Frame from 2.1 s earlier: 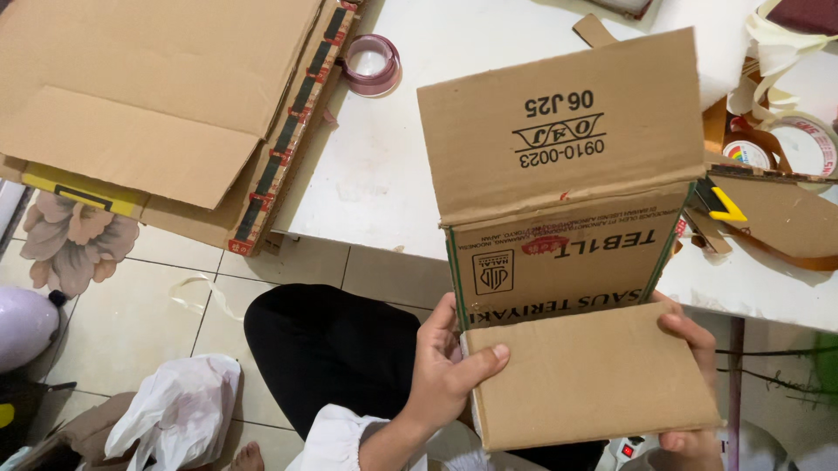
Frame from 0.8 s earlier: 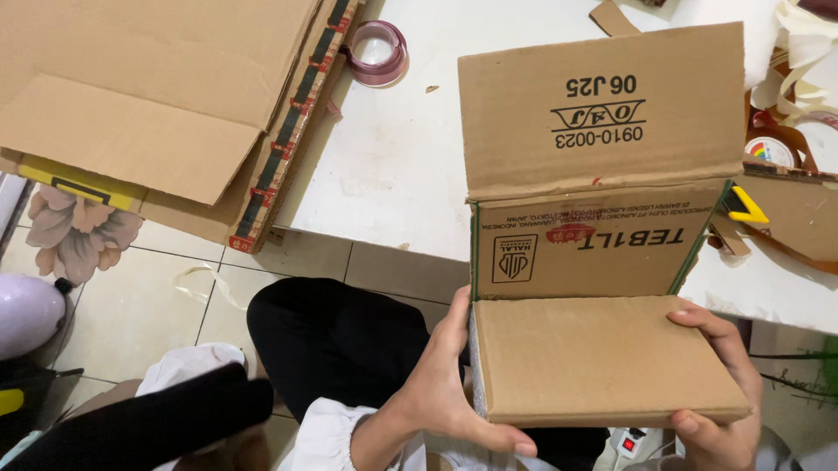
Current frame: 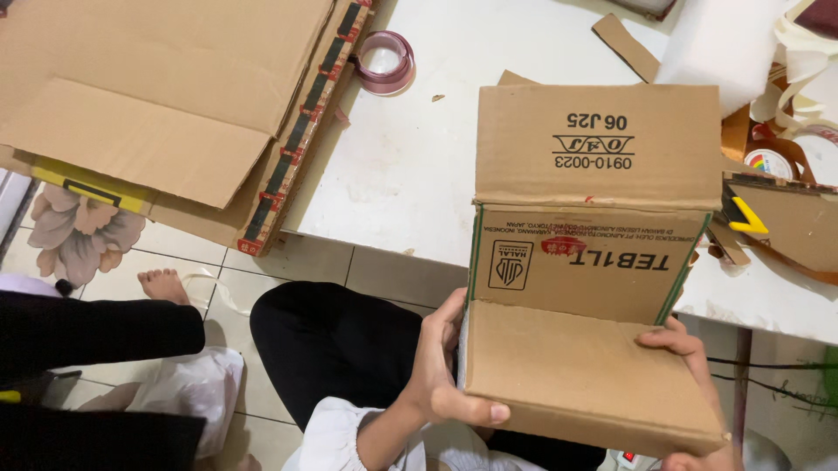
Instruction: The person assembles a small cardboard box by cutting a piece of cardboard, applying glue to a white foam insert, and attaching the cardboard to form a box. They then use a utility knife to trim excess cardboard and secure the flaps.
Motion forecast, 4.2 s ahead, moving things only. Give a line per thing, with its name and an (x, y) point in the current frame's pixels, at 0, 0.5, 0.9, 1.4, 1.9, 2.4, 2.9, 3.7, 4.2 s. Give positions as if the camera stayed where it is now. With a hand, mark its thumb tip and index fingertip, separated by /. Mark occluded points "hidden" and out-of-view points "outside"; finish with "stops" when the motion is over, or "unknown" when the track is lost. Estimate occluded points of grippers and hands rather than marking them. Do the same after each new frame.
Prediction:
printed cardboard box wrapped around white foam: (589, 268) (588, 272) (570, 274) (532, 246) (529, 246) (527, 246) (527, 245) (528, 248) (527, 260)
left hand: (503, 411)/(509, 304) (505, 413)/(509, 313) (497, 394)/(502, 312) (463, 341)/(477, 286) (472, 345)/(474, 292) (471, 344)/(476, 288) (471, 345)/(476, 289) (471, 349)/(477, 290) (462, 349)/(474, 287)
right hand: (671, 465)/(646, 349) (658, 447)/(643, 353) (648, 428)/(632, 339) (642, 381)/(617, 289) (634, 370)/(613, 292) (631, 368)/(614, 292) (631, 367)/(613, 291) (637, 373)/(615, 293) (602, 337)/(599, 304)

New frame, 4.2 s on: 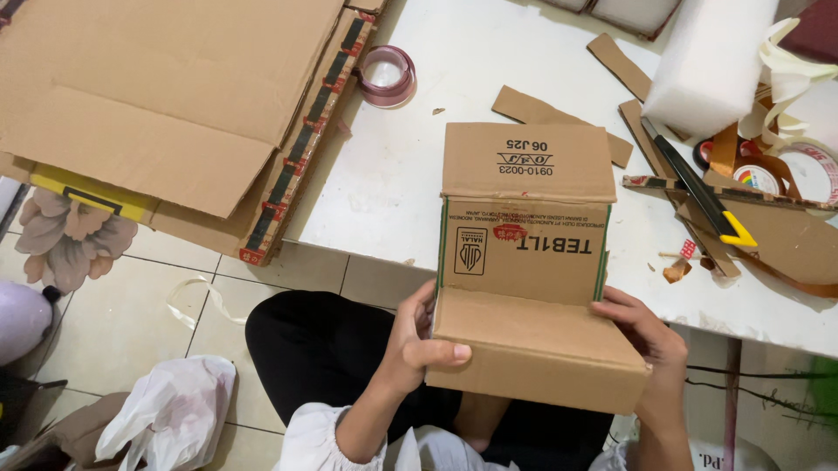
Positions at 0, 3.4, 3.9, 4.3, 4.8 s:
printed cardboard box wrapped around white foam: (526, 270) (545, 275) (539, 281) (539, 290) (538, 279)
left hand: (464, 358)/(474, 297) (479, 363)/(486, 307) (471, 362)/(481, 308) (467, 379)/(479, 313) (471, 375)/(478, 310)

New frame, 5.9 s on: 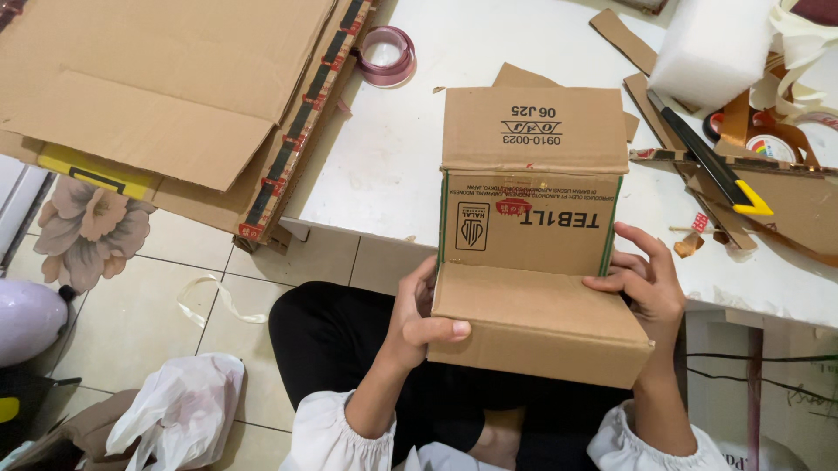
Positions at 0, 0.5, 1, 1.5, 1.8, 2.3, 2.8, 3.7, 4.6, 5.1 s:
printed cardboard box wrapped around white foam: (534, 241) (530, 245) (520, 260) (505, 274) (504, 272) (517, 258) (513, 250) (508, 198) (512, 188) (505, 170)
black and yellow utility knife: (710, 158) (710, 158) (710, 158) (710, 158) (710, 158) (710, 158) (710, 158) (710, 158) (693, 149) (600, 154)
left hand: (464, 334)/(475, 275) (452, 331)/(470, 274) (438, 314)/(457, 280) (423, 312)/(444, 276) (417, 321)/(453, 266) (439, 309)/(447, 277) (435, 287)/(407, 259) (447, 240)/(442, 192) (440, 218)/(440, 198) (435, 205)/(438, 186)
right hand: (594, 291)/(589, 284) (610, 296)/(614, 283) (606, 393)/(570, 313) (565, 427)/(532, 337) (563, 427)/(534, 334) (611, 415)/(594, 305) (537, 367)/(567, 331) (501, 294)/(547, 243) (684, 190)/(717, 155) (642, 198)/(626, 172)

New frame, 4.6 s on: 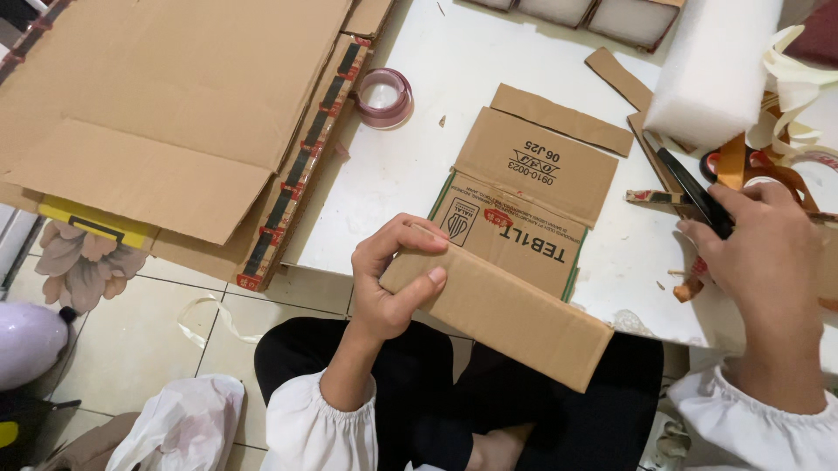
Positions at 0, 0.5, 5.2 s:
printed cardboard box wrapped around white foam: (513, 251) (506, 231) (524, 224)
black and yellow utility knife: (694, 191) (601, 203) (716, 267)
right hand: (685, 231)/(718, 196) (644, 246)/(627, 218) (644, 422)/(676, 323)

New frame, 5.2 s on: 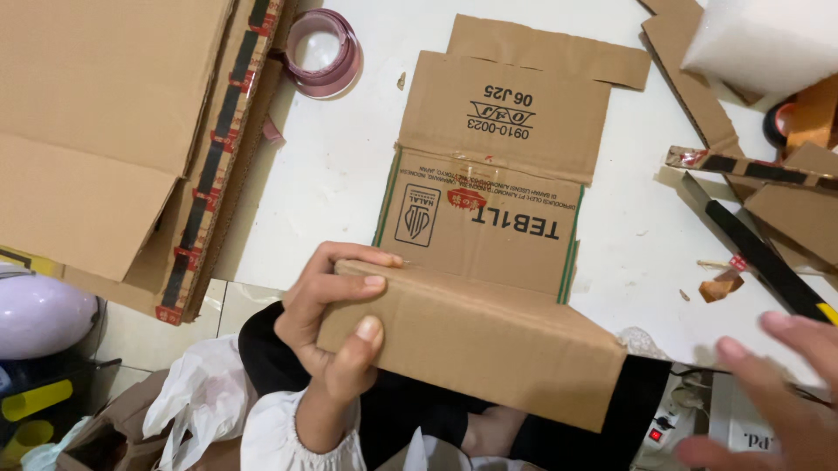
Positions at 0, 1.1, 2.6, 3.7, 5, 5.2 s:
printed cardboard box wrapped around white foam: (484, 255) (472, 337) (510, 395) (527, 383) (478, 405) (500, 409)
black and yellow utility knife: (759, 255) (759, 255) (759, 255) (759, 255) (742, 228) (743, 223)
left hand: (375, 329)/(382, 298) outside/(380, 344) (394, 467)/(418, 400) outside/(439, 403) outside/(409, 356) outside/(442, 364)
right hand: outside/(697, 362) outside/(471, 455) (583, 457)/(564, 430) (603, 397)/(603, 398) (739, 294)/(762, 271) (742, 274)/(767, 249)

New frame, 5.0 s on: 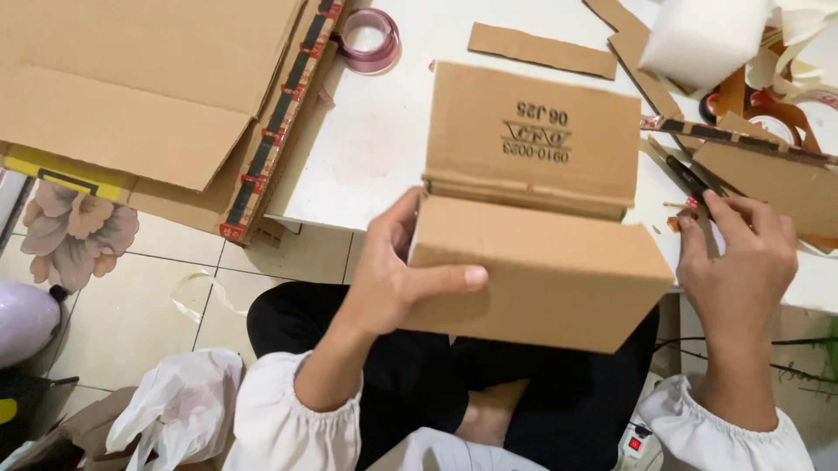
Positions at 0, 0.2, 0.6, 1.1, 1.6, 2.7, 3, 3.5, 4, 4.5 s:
printed cardboard box wrapped around white foam: (532, 216) (539, 244) (535, 235) (525, 238) (525, 236) (495, 123) (497, 127) (498, 126) (500, 122) (500, 120)
black and yellow utility knife: (691, 182) (691, 184) (694, 191) (776, 140) (668, 190) (626, 203) (566, 162) (563, 156) (558, 142) (543, 143)
left hand: (483, 282)/(471, 205) (496, 299)/(487, 232) (500, 297)/(483, 231) (495, 313)/(476, 247) (483, 293)/(466, 229) (493, 231)/(478, 102) (495, 226)/(482, 100) (493, 218)/(478, 100) (478, 205)/(477, 99) (477, 208)/(484, 104)
right hand: (695, 224)/(708, 202) (695, 214)/(711, 192) (695, 214)/(706, 200) (774, 188)/(758, 186) (681, 238)/(676, 200) (648, 271)/(650, 203) (598, 233)/(605, 192) (598, 228)/(599, 189) (598, 211)/(603, 194) (572, 205)/(580, 180)

